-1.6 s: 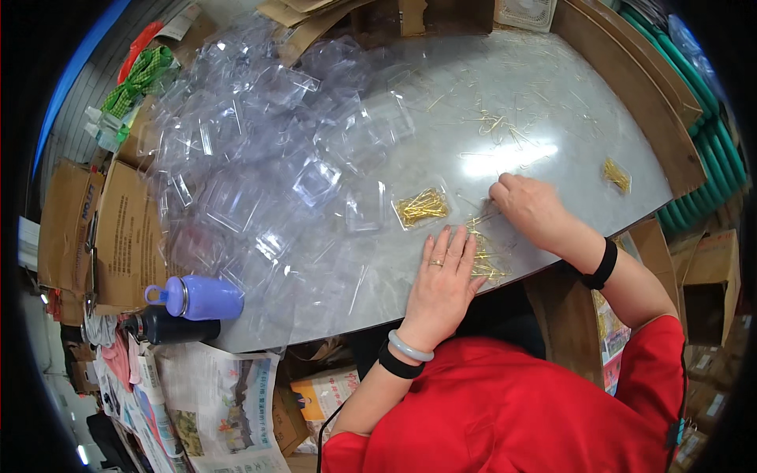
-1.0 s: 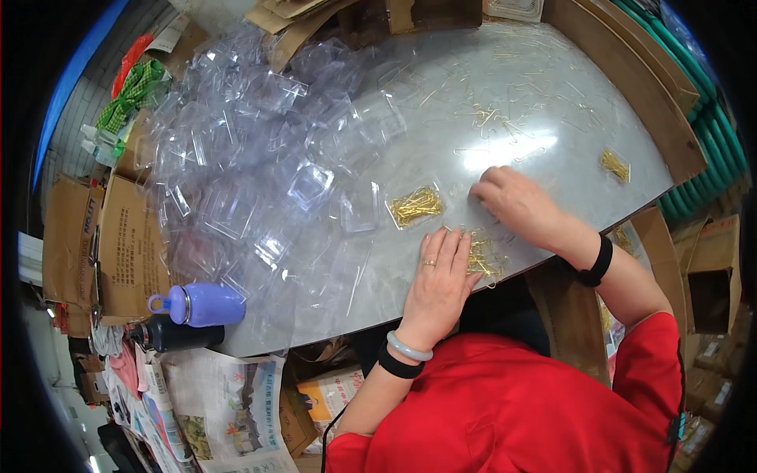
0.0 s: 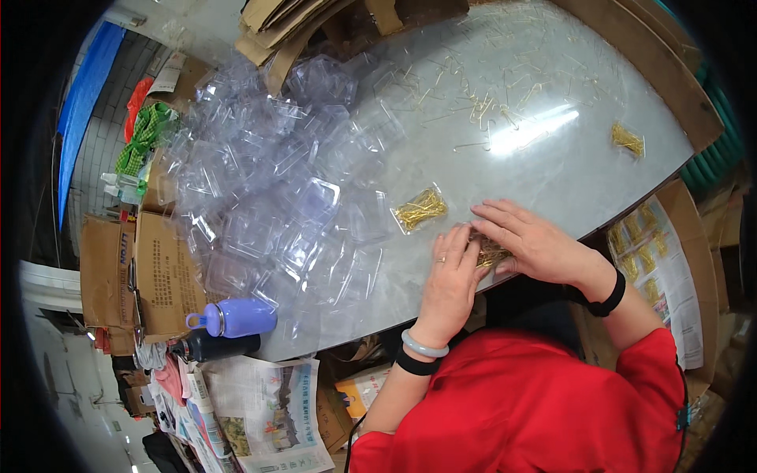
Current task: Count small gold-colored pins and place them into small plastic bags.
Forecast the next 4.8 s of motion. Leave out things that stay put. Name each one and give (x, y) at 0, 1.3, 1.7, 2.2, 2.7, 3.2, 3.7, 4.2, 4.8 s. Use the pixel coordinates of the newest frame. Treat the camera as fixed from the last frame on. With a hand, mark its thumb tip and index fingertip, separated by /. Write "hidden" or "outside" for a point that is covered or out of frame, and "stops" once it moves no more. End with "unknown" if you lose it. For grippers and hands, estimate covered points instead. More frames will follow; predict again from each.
bunch of gold pins: (488, 253) (479, 245) (468, 262) (474, 256) (471, 262) (453, 270) (452, 271) (462, 269) (457, 261)
left hand: (484, 271)/(475, 234) (466, 264)/(457, 234) (460, 286)/(451, 244) (477, 282)/(461, 237) (469, 278)/(453, 234) (451, 288)/(421, 240) (454, 291)/(436, 254) (458, 288)/(445, 252) (444, 278)/(434, 253)
right hand: (499, 260)/(478, 223) (485, 269)/(476, 224) (479, 278)/(465, 242) (492, 266)/(469, 233) (481, 282)/(465, 225) (479, 285)/(464, 251) (472, 283)/(456, 256) (477, 289)/(461, 250) (476, 277)/(459, 245)

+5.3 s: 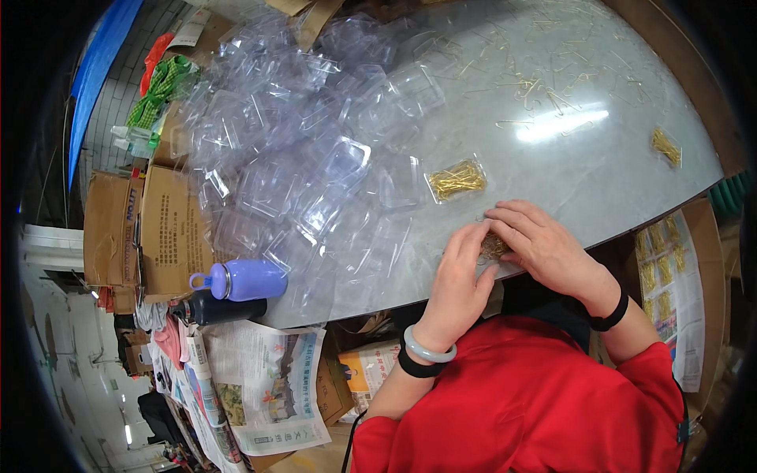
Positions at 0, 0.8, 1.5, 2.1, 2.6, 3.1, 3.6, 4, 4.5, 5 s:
bunch of gold pins: (492, 245) (497, 244) (498, 249) (500, 241) (508, 241) (520, 243) (514, 243) (507, 244) (518, 222) (518, 222)
clear plastic tray of gold pins: (457, 179) (457, 179) (457, 179) (457, 179) (457, 179) (457, 179) (457, 179) (457, 179) (452, 175) (467, 231)
left hand: (489, 267)/(484, 221) (490, 268)/(481, 224) (476, 247)/(472, 243) (489, 256)/(476, 213) (500, 264)/(487, 214) (507, 265)/(510, 220) (500, 255)/(498, 208) (500, 251)/(489, 204) (424, 189)/(430, 194) (442, 247)/(447, 249)
right hand: (506, 258)/(492, 222) (516, 252)/(495, 226) (514, 267)/(492, 229) (516, 263)/(496, 216) (516, 263)/(501, 204) (526, 263)/(519, 198) (522, 252)/(516, 229) (529, 253)/(515, 226) (543, 224)/(531, 204) (542, 226)/(531, 205)

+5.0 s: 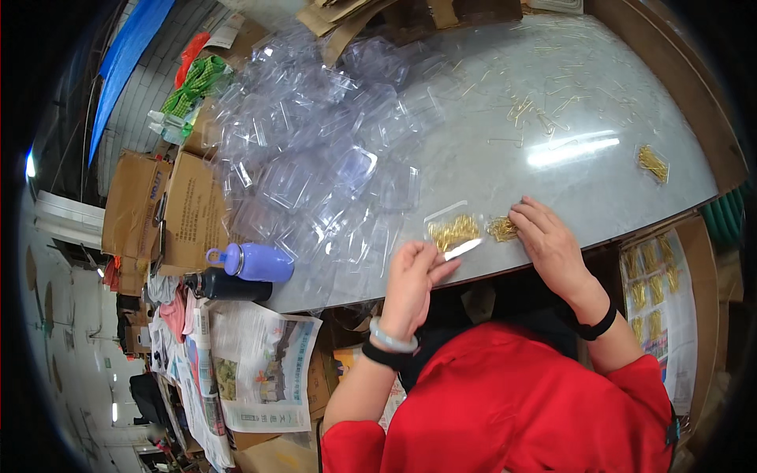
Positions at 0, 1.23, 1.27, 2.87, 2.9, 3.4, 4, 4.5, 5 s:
clear plastic tray of gold pins: (454, 232) (477, 282) (476, 274) (484, 230) (483, 230) (473, 235) (489, 232) stops
left hand: (432, 245)/(437, 247) (463, 297)/(462, 291) (463, 287)/(461, 277) (483, 249)/(468, 212) (484, 250)/(468, 211) (485, 251)/(444, 201) (486, 252)/(469, 216) stops
right hand: (526, 234)/(515, 213) (500, 292)/(486, 272) (499, 282)/(486, 262) (492, 221)/(482, 195) (491, 216)/(482, 189) (473, 215)/(472, 212) (518, 226)/(519, 206) (505, 197)/(507, 182) (520, 199)/(516, 190)

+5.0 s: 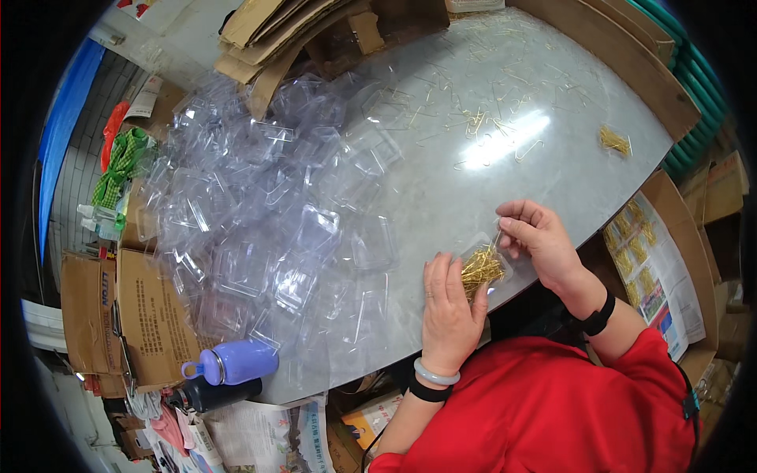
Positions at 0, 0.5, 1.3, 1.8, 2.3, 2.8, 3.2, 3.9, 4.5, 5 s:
clear plastic tray of gold pins: (480, 268) (476, 269) (474, 269) (476, 271) (476, 273) (476, 273) (478, 274) (473, 273) (491, 249) (490, 251)
left hand: (483, 285)/(458, 257) (481, 286)/(455, 258) (474, 285)/(457, 257) (473, 284)/(459, 261) (472, 284)/(461, 262) (471, 285)/(461, 261) (478, 286)/(462, 261) (465, 287)/(453, 269) (496, 274)/(468, 245) (485, 277)/(474, 248)
right hand: (503, 220)/(494, 210) (493, 273)/(482, 248) (476, 277)/(464, 234) (508, 283)/(493, 253) (493, 243)/(489, 235) (499, 252)/(492, 233) (500, 255)/(496, 238) (494, 248)/(484, 234) (516, 210)/(514, 201) (499, 238)/(501, 233)

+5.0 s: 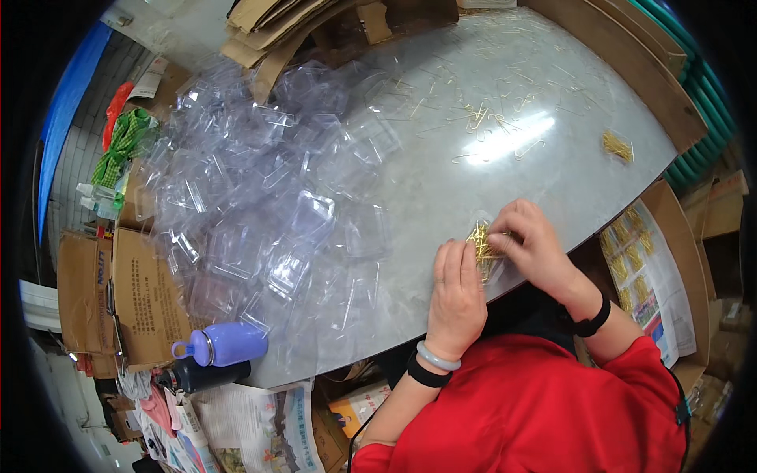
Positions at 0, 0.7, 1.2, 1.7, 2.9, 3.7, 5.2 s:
right hand: (494, 234)/(496, 229) (515, 219)/(507, 214) (510, 273)/(516, 259) (510, 245)/(507, 233) (517, 243)/(514, 233) (505, 240)/(507, 232) (489, 256)/(488, 240)

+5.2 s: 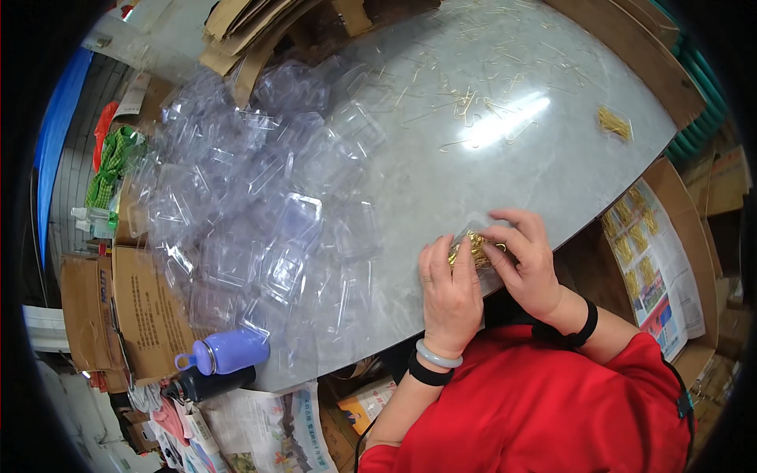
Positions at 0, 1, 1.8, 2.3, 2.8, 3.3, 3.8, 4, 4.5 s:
clear plastic tray of gold pins: (474, 248) (469, 246) (479, 233) (479, 237) (463, 248) (463, 246) (472, 236) (477, 235) (472, 225)
left hand: (467, 264)/(464, 237) (463, 261)/(456, 240) (424, 289)/(408, 236) (473, 261)/(458, 246) (483, 260)/(442, 232) (468, 261)/(448, 233) (471, 257)/(453, 231) (470, 254)/(452, 229) (470, 240)/(451, 219)
right hand: (486, 247)/(482, 232) (488, 275)/(492, 225) (489, 261)/(477, 216) (490, 274)/(494, 213) (489, 248)/(472, 227) (471, 232)/(455, 207) (482, 236)/(470, 218) (483, 225)/(473, 210) (474, 197)/(471, 192)

